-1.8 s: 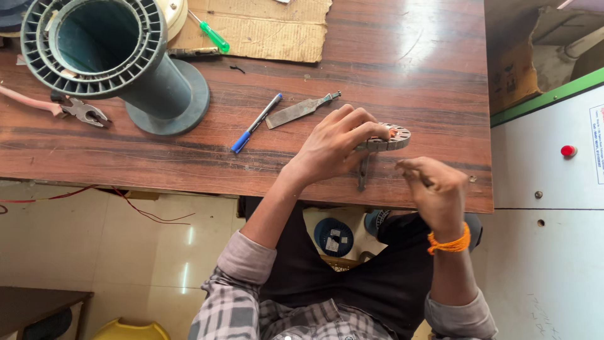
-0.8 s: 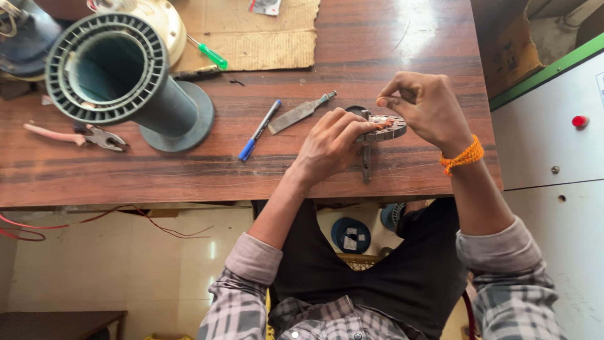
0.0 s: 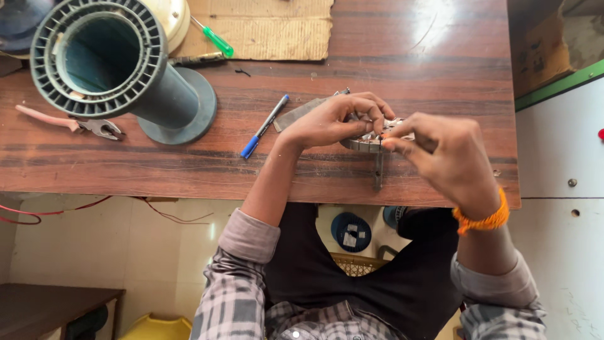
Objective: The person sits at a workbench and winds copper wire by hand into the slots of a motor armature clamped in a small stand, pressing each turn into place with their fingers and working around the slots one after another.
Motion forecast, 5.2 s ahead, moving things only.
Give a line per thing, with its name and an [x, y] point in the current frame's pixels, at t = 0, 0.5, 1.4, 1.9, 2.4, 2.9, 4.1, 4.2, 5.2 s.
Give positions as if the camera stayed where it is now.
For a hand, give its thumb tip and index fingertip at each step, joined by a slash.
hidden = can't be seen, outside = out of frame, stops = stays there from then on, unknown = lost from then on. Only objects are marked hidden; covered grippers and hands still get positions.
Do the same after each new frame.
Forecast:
slotted motor armature with copper windings: [377, 135] [382, 135] [388, 133] [385, 136] [386, 134] [385, 135] [383, 132] [381, 131] [391, 134]
left hand: [370, 132]/[376, 135] [376, 132]/[389, 120] [372, 152]/[387, 132] [376, 152]/[387, 134] [380, 149]/[385, 132] [379, 152]/[384, 132] [398, 113]/[372, 56] [397, 116]/[401, 83] [389, 152]/[399, 129]
right hand: [390, 143]/[394, 132] [372, 185]/[370, 179] [414, 145]/[418, 143] [406, 123]/[407, 121] [391, 108]/[393, 105] [390, 108]/[395, 107] [387, 81]/[396, 80] [390, 81]/[402, 79] [403, 173]/[403, 173]

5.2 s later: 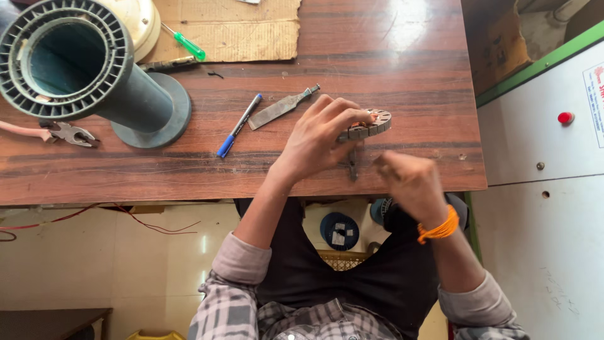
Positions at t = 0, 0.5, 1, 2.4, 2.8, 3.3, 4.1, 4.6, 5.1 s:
left hand: [361, 143]/[367, 119] [353, 141]/[357, 121] [355, 142]/[359, 120] [356, 141]/[358, 122] [351, 108]/[336, 91] [348, 123]/[355, 122] [360, 142]/[366, 119] [354, 142]/[357, 121] [354, 142]/[359, 121]
right hand: [376, 163]/[377, 163] [381, 140]/[390, 138] [374, 139]/[385, 136] [369, 104]/[376, 102] [354, 96]/[363, 90] [363, 131]/[371, 122] [395, 168]/[391, 164] [386, 133]/[393, 127] [376, 125]/[383, 122]

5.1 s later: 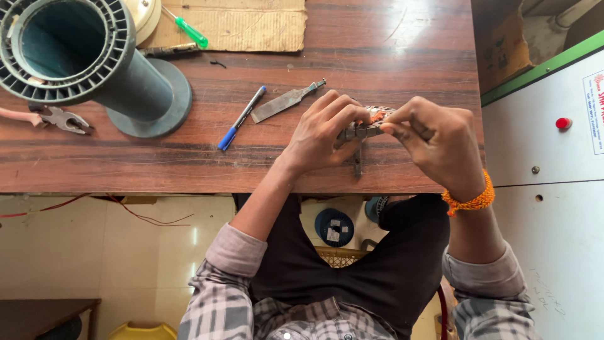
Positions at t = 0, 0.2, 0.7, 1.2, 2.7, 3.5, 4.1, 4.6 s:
left hand: [359, 140]/[365, 119] [359, 139]/[366, 118] [358, 140]/[365, 118] [358, 141]/[367, 117] [359, 142]/[364, 120] [366, 107]/[367, 78] [355, 123]/[358, 119] [365, 143]/[376, 116]
right hand: [384, 124]/[391, 121] [387, 133]/[394, 130] [389, 119]/[398, 116] [385, 130]/[395, 126] [393, 113]/[402, 113] [352, 90]/[363, 83] [363, 157]/[366, 152] [394, 153]/[390, 150]

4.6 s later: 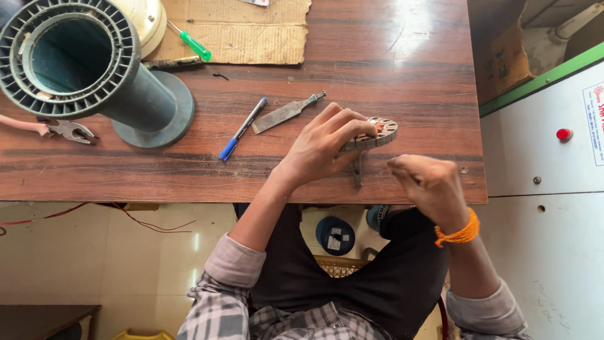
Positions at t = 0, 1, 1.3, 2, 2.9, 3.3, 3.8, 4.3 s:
slotted motor armature with copper windings: [367, 134] [365, 134] [359, 134] [353, 136] [369, 134] [363, 136] stops
left hand: [364, 154]/[375, 129] [353, 156]/[360, 132] [338, 107]/[342, 90] [348, 138]/[353, 136] [364, 154]/[375, 128] [345, 149]/[357, 131] [353, 152]/[359, 130] [372, 158]/[354, 121]
right hand: [393, 164]/[388, 161] [364, 110]/[373, 106] [361, 108]/[372, 99] [352, 164]/[356, 152] [381, 168]/[379, 165] [384, 155]/[383, 151] [374, 142]/[373, 136] [371, 116]/[369, 116]

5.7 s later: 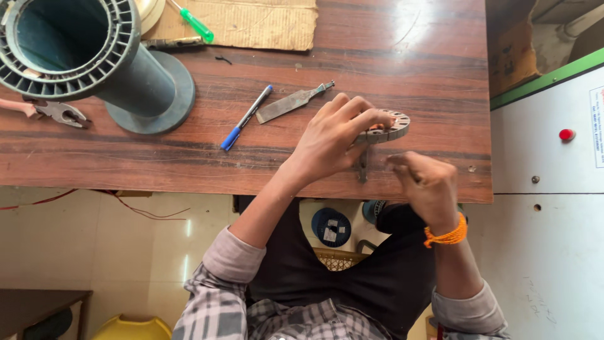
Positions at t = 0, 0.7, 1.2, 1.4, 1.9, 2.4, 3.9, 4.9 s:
slotted motor armature with copper windings: [377, 127] [375, 126] [375, 127] [373, 126] [369, 126] [369, 125] [377, 126] [364, 127]
left hand: [372, 143]/[388, 120] [364, 136]/[373, 121] [374, 150]/[366, 124] [371, 112]/[356, 73] [382, 110]/[381, 98] [369, 126]/[374, 120] [361, 143]/[377, 124] [367, 120]/[369, 120]
right hand: [393, 161]/[391, 158] [388, 127]/[392, 122] [368, 94]/[377, 88] [371, 91]/[385, 84] [370, 90]/[382, 83] [370, 158]/[374, 155] [395, 103]/[395, 101] [370, 140]/[376, 132]

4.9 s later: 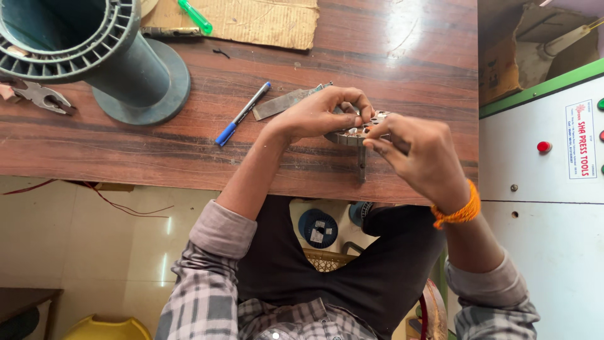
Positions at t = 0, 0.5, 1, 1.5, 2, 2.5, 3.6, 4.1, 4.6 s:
left hand: [364, 122]/[366, 122] [371, 133]/[372, 121] [356, 143]/[379, 125] [358, 148]/[369, 123] [358, 148]/[369, 123] [377, 144]/[369, 121] [369, 121]/[376, 122] [365, 146]/[379, 124] [360, 142]/[371, 122]
right hand: [367, 142]/[373, 135] [366, 171]/[363, 166] [403, 155]/[398, 150] [388, 143]/[388, 141] [394, 132]/[395, 129] [373, 94]/[374, 93] [353, 171]/[353, 167] [399, 169]/[394, 165] [384, 138]/[391, 134]

